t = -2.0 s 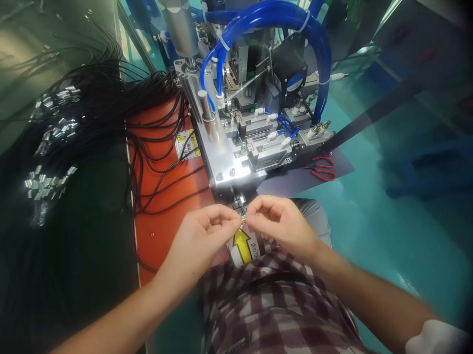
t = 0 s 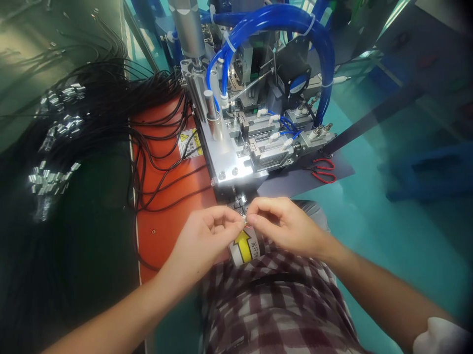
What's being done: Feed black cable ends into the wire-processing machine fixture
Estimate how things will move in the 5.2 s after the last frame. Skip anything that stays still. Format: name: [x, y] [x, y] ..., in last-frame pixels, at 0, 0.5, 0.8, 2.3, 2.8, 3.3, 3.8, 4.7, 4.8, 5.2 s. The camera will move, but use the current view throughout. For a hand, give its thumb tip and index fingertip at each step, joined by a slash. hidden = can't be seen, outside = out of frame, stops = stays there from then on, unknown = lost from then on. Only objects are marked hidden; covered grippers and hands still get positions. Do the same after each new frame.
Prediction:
single black cable: [240, 220] [242, 203] [242, 198] stops
left hand: [249, 222]/[244, 231] [237, 209]/[242, 208] [228, 209]/[240, 201] [226, 213]/[240, 201] [224, 215]/[239, 200] [225, 215]/[239, 201] [221, 214]/[236, 201] [224, 212]/[239, 200] stops
right hand: [249, 219]/[256, 232] [251, 198]/[258, 207] [247, 194]/[254, 203] [249, 195]/[253, 203] [250, 195]/[254, 203] [249, 196]/[253, 205] [249, 197]/[254, 204] [249, 194]/[254, 204] [251, 193]/[254, 203] [249, 205]/[250, 210]

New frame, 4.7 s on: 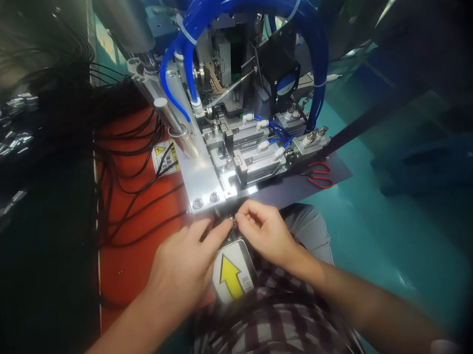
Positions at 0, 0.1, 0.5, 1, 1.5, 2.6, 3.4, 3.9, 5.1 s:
right hand: [238, 217]/[244, 228] [240, 215]/[244, 227] [239, 231]/[240, 236] [243, 225]/[244, 230] [235, 220]/[234, 226] [236, 216]/[240, 224] [235, 215]/[243, 226] [235, 215]/[244, 226] [234, 221]/[244, 232]

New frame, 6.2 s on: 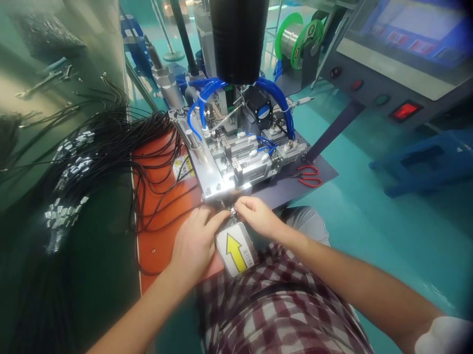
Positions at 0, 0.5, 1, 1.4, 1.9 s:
single black cable: [230, 211] [208, 224] [206, 222] [205, 223] [202, 219]
left hand: [213, 222]/[227, 212] [183, 244]/[194, 229] [178, 236]/[194, 227] [178, 238]/[195, 228] [180, 231]/[194, 224]
right hand: [235, 205]/[245, 216] [236, 206]/[244, 217] [235, 205]/[243, 217] [266, 213]/[274, 229] [264, 236]/[275, 250]

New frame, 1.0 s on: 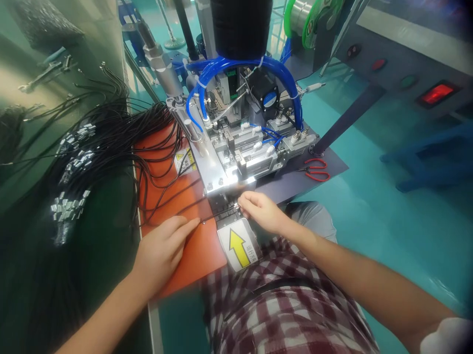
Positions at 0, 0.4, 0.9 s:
right hand: [239, 201]/[247, 214] [271, 210]/[279, 225] [269, 233]/[280, 247]

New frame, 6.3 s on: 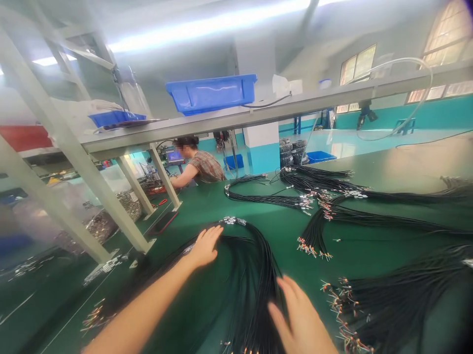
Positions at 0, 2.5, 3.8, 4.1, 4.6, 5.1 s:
bundle of black cables with white labels: [233, 225] [305, 46] [328, 268] [318, 264] [318, 261] [313, 258]
left hand: [222, 246]/[222, 238] [218, 114]/[197, 131] outside [433, 341]/outside [380, 324]/[370, 318] [386, 326]/[358, 330]

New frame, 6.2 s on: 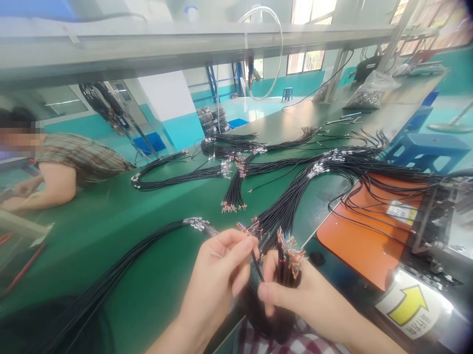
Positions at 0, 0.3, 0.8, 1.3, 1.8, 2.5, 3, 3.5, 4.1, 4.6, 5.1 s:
bundle of black cables with white labels: [201, 226] [208, 227] [211, 227] [208, 226] [206, 226] [208, 227] [210, 228] [202, 221] [194, 215] [178, 198] [181, 214]
left hand: [257, 237]/[253, 256] [267, 252]/[260, 259] [263, 252]/[261, 253] [254, 251]/[253, 254] [247, 256]/[248, 270] [262, 252]/[259, 253] [261, 249]/[256, 263] unknown
right hand: [254, 290]/[270, 286] [259, 301]/[267, 280] [266, 272]/[277, 273] [267, 263]/[278, 269] [261, 265]/[275, 273] [256, 287]/[268, 291] [254, 286]/[265, 291] [265, 256]/[262, 274] [223, 262]/[232, 250] [216, 212]/[219, 215] [227, 227]/[226, 233]

